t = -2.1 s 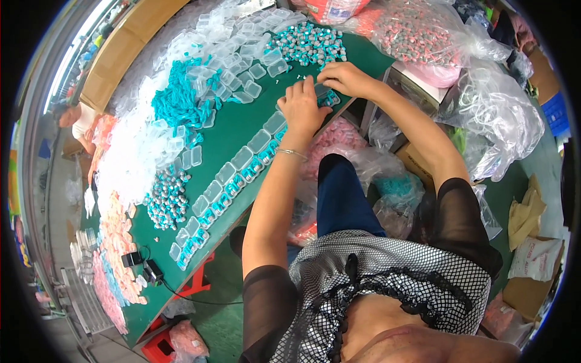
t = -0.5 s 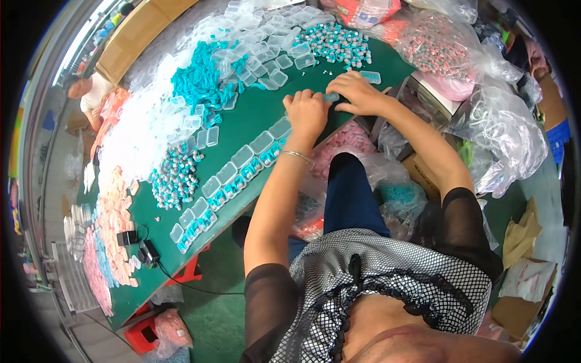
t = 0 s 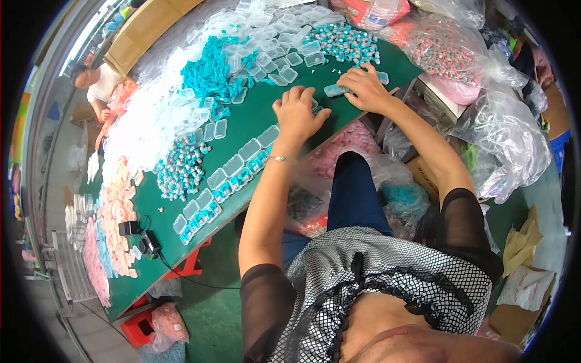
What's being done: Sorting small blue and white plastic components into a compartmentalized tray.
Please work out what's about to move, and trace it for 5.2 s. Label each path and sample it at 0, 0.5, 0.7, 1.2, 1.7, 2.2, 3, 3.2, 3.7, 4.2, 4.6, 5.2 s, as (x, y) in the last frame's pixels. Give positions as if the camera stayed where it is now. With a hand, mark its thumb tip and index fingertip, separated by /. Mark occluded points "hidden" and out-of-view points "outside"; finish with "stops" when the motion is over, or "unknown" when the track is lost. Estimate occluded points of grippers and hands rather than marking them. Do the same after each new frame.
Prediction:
clear plastic case with blue parts: (336, 90) (359, 85) stops
clear plastic case with blue parts: (315, 107) (319, 111) (322, 111) (335, 88) stops
clear plastic case with blue parts: (271, 141) (271, 141) (271, 141) (271, 141) (303, 122) (306, 123) (303, 118) (303, 116) stops
clear plastic case with blue parts: (254, 156) (254, 156) (254, 156) (254, 156) (254, 156) (254, 156) (280, 133) (281, 133) (282, 135) (281, 134) (283, 135) (274, 135)
left hand: (326, 109)/(313, 94) (320, 125)/(311, 103) (319, 120)/(310, 99) (318, 120)/(313, 110) (301, 146)/(291, 126) (298, 132)/(292, 121) (282, 154)/(268, 137) (280, 149)/(261, 128) (282, 151)/(269, 128) (281, 150)/(268, 130) (277, 147)/(273, 136) (270, 143)/(266, 135)
right hand: (347, 94)/(341, 85) (315, 100)/(313, 93) (326, 110)/(323, 99) (328, 111)/(324, 103) (299, 113)/(293, 106) (311, 131)/(305, 120) (281, 121)/(274, 116) (283, 122)/(276, 117) (300, 132)/(289, 130) (298, 143)/(288, 138) (300, 145)/(293, 138) (276, 143)/(273, 133)

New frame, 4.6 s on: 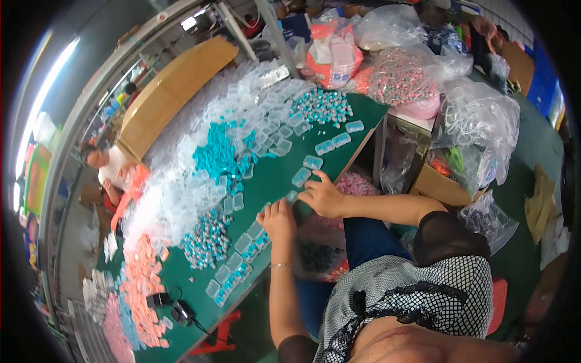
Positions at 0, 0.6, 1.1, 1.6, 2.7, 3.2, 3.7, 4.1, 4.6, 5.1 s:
clear plastic case with blue parts: (261, 235) (261, 235) (261, 235) (274, 215) (271, 208) hidden hidden hidden (268, 214) (268, 214)
left hand: (289, 208)/(284, 199) (282, 207)/(278, 200) (276, 227)/(260, 214) (279, 226)/(261, 214) (272, 241)/(255, 230) (269, 237)/(246, 227) (269, 233)/(262, 234) (262, 253)/(245, 245) (259, 252)/(240, 243) (258, 252)/(246, 244)
right hand: (307, 201)/(301, 197) (288, 205)/(283, 197) (302, 185)/(292, 180) (278, 204)/(272, 199) (280, 202)/(268, 200) (268, 226)/(261, 220) (274, 227)/(268, 222) (275, 216)/(265, 212) (256, 235)/(249, 229) (264, 245)/(252, 240)

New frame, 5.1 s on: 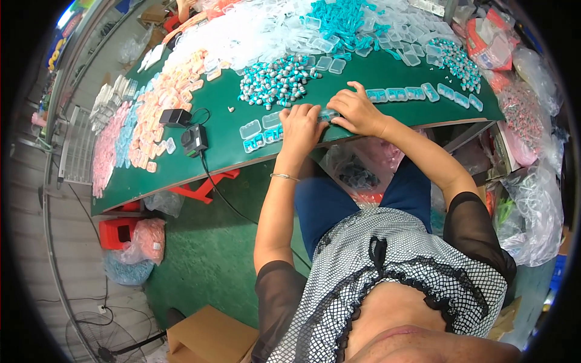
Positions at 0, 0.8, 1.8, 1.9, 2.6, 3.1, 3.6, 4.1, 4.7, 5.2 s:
clear plastic case with blue parts: (329, 114) (325, 107) hidden hidden (331, 101) stops
clear plastic case with blue parts: (296, 123) (296, 123) (308, 120) (310, 120) hidden hidden hidden hidden (317, 109) (317, 109)
clear plastic case with blue parts: (272, 128) (272, 128) hidden hidden (277, 127) (278, 129) (279, 129) (282, 129) (283, 129) (287, 125)
left hand: (325, 124)/(320, 107) (297, 139)/(286, 120) (307, 129)/(300, 120) (308, 131)/(301, 120) (279, 143)/(269, 124) (286, 141)/(267, 130) (286, 142)/(274, 136) (284, 141)/(271, 119) (285, 140)/(273, 123) (288, 136)/(280, 126)
right hand: (336, 121)/(330, 107) (327, 107)/(325, 99) (317, 123)/(312, 114) (319, 122)/(314, 114) (287, 115)/(283, 110) (291, 117)/(285, 114) (287, 120)/(286, 118) (293, 117)/(286, 114) (303, 133)/(295, 123) (304, 132)/(299, 123)

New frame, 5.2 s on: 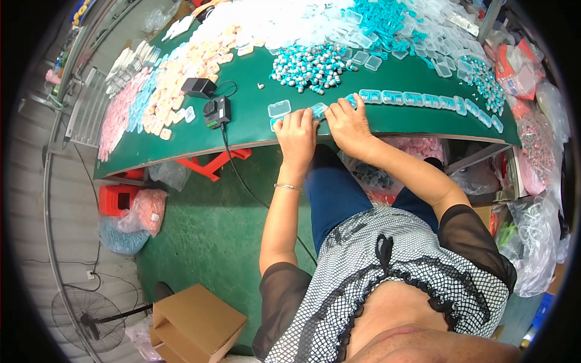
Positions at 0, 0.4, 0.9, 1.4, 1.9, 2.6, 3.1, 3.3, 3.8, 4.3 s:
clear plastic case with blue parts: (370, 96) (370, 96) (370, 96) (370, 96) (370, 96) (370, 96) (368, 91) (382, 77) (394, 94) (411, 95)
clear plastic case with blue parts: (319, 111) (324, 110) (322, 114) (331, 110) hidden hidden (335, 111) (333, 110) hidden hidden
clear plastic case with blue parts: (280, 114) (280, 114) (280, 114) (280, 114) (280, 119) (296, 122) (331, 104) (336, 102) (361, 94) (363, 95)
left hand: (317, 122)/(311, 110) (319, 119)/(314, 109) (322, 121)/(317, 111) (286, 130)/(269, 110) (287, 131)/(264, 108) (296, 126)/(287, 118) (327, 113)/(322, 94) (334, 114)/(326, 94) (353, 107)/(350, 84) (353, 107)/(353, 88)
right hand: (333, 121)/(330, 110) (336, 119)/(335, 108) (330, 118)/(325, 110) (338, 111)/(328, 97) (289, 112)/(285, 105) (306, 128)/(293, 118) (370, 102)/(362, 84) (380, 85)/(373, 67) (388, 105)/(382, 87) (404, 109)/(396, 84)

